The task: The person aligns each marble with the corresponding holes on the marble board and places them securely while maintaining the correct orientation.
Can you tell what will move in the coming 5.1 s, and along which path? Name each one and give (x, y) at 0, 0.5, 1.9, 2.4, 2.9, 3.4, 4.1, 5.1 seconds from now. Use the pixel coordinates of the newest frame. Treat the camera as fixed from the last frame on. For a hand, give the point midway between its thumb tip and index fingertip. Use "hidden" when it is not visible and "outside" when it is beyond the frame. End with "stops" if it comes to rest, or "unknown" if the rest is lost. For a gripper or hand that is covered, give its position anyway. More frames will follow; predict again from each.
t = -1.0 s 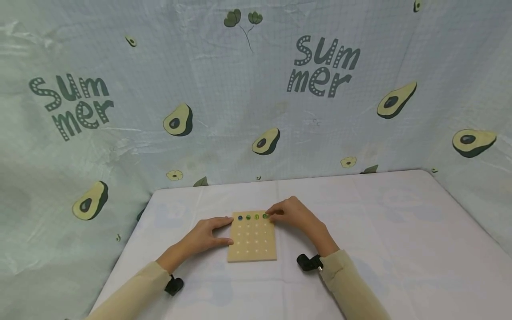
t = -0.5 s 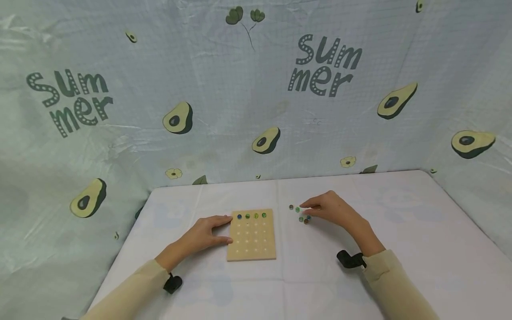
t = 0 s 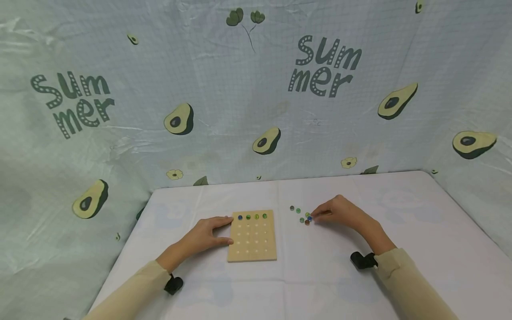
blue glass marble: (310, 219) (309, 218) (309, 216) (305, 211) (297, 208) (287, 206) (270, 210) (252, 216)
right hand: (311, 219) (307, 220) (307, 217) (303, 213) (294, 211) (285, 209) (267, 211) (249, 217)

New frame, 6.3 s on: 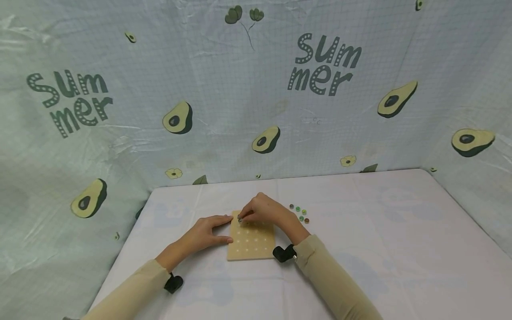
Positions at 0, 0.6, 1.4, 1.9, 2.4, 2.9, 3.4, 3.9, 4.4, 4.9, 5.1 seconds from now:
right hand: (237, 221) (236, 223) (235, 224) (235, 224) (238, 222) (275, 212) (303, 218) stops

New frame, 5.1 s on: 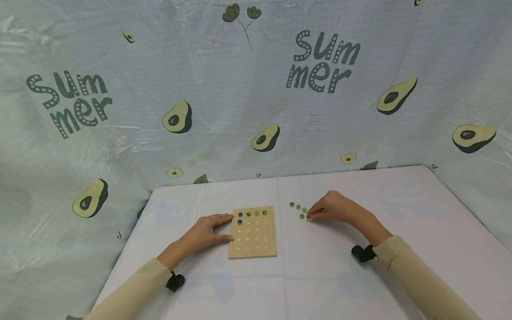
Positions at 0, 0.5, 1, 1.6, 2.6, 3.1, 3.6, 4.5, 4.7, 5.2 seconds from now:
reddish-brown glass marble: (309, 216) (306, 211) (304, 210) (296, 209) (274, 209) (268, 211) (264, 213) (257, 216) (256, 217) (251, 219)
right hand: (306, 218) (305, 213) (303, 211) (294, 211) (272, 211) (265, 213) (262, 214) (255, 218) (253, 219) (249, 220)

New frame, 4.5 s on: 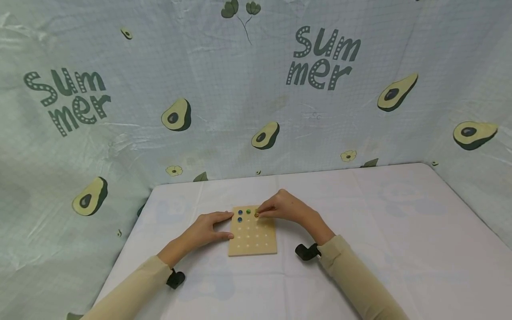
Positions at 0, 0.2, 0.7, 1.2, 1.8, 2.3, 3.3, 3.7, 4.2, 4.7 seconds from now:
right hand: (255, 216) (253, 217) (249, 218) (246, 216) (245, 218) (244, 219) (246, 220) (258, 217) (290, 210) (304, 207)

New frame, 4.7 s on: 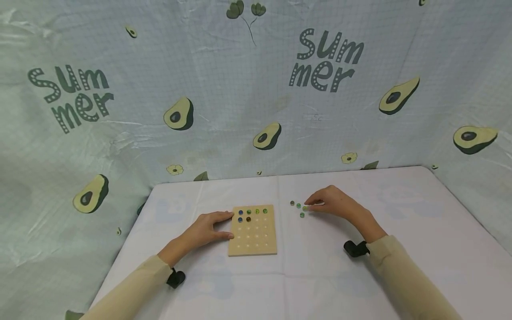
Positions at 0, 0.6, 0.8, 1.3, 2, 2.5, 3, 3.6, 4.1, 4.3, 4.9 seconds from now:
yellow-green glass marble: (305, 208) (304, 207) (304, 208) (304, 207) (299, 205) (294, 206) (284, 207) (272, 208) (266, 210) (264, 211) (259, 212)
right hand: (304, 208) (302, 210) (302, 210) (301, 210) (297, 208) (291, 209) (281, 210) (268, 211) (263, 212) (261, 213) (256, 216)

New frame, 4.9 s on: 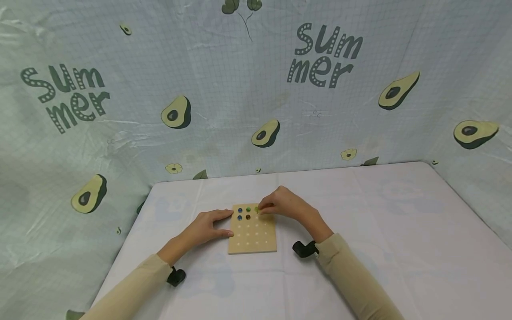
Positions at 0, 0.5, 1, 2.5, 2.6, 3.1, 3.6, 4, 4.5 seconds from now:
right hand: (256, 214) (254, 215) (253, 216) (254, 217) (256, 217) (288, 207) (301, 211) stops

